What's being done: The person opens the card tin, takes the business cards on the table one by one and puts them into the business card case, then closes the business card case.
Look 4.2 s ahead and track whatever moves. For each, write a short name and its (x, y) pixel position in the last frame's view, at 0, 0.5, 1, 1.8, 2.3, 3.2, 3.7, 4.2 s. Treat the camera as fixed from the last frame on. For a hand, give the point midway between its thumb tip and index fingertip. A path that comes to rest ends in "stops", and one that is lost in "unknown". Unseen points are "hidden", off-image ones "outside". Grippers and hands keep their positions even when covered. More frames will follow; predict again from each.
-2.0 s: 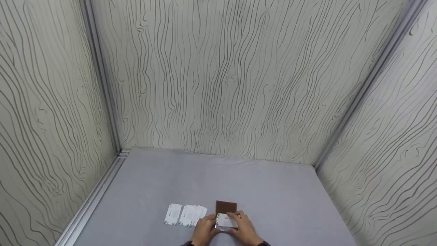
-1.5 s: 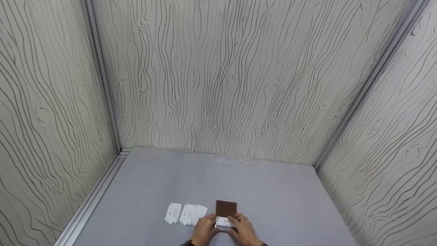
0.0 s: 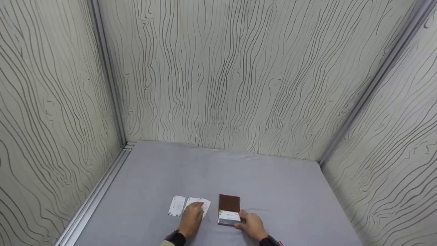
white business card: (177, 206) (179, 203) (178, 203) (180, 201) (195, 193) (226, 203) (229, 210) (231, 214)
left hand: (208, 212) (185, 207) (182, 211) (181, 206) (195, 201) (225, 207) (229, 212) (230, 215)

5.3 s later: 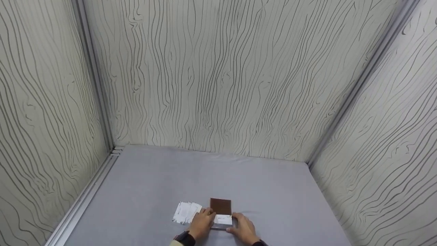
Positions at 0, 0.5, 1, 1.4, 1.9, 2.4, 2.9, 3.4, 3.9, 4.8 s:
white business card: hidden hidden hidden hidden hidden (183, 212) (183, 211) (185, 210) (187, 210) (195, 206)
left hand: (220, 223) (219, 225) (217, 224) (206, 218) (188, 215) (186, 218) (186, 219) (186, 217) (187, 214) (191, 212)

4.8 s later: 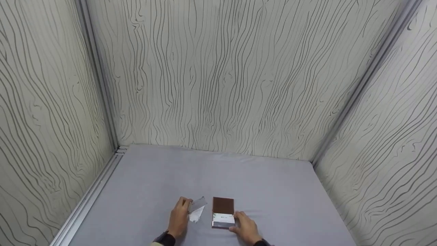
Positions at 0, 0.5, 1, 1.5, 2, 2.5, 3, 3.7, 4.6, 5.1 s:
white business card: (197, 204) (204, 205) (207, 205) (212, 204) (220, 209) (224, 213) (225, 218) stops
left hand: (194, 211) (201, 211) (204, 210) (209, 210) (219, 211) (223, 215) (225, 216) (222, 221) (218, 226) (211, 224)

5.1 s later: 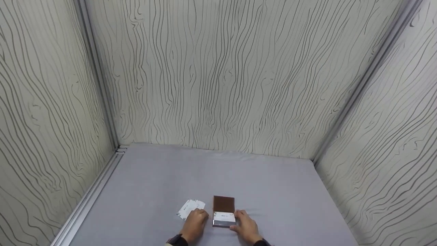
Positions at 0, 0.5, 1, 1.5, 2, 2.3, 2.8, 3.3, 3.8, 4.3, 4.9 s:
white business card: (186, 208) (186, 208) (186, 209) (187, 209) (189, 207) (189, 206) (197, 207) (209, 207) (222, 207) (224, 211) (225, 215)
left hand: (212, 223) (208, 220) (194, 215) (192, 216) (192, 214) (192, 211) (196, 211) (208, 212) (219, 212) (223, 214) (225, 215)

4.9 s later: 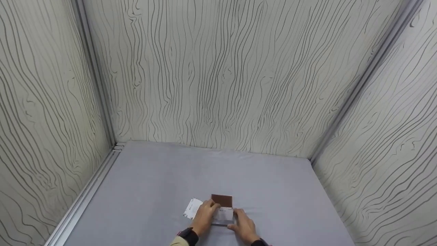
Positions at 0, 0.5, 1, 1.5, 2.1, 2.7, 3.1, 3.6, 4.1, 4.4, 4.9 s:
left hand: (223, 214) (222, 214) (219, 218) (219, 221) (221, 219) (212, 216) (200, 214) stops

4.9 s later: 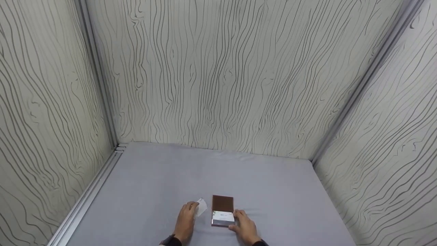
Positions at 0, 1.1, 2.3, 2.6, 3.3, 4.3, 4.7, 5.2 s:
white business card: (200, 207) (204, 207) (220, 204) (223, 209) (225, 215) stops
left hand: (201, 213) (203, 212) (217, 210) (221, 212) (225, 214) (221, 220) (220, 222) (218, 223)

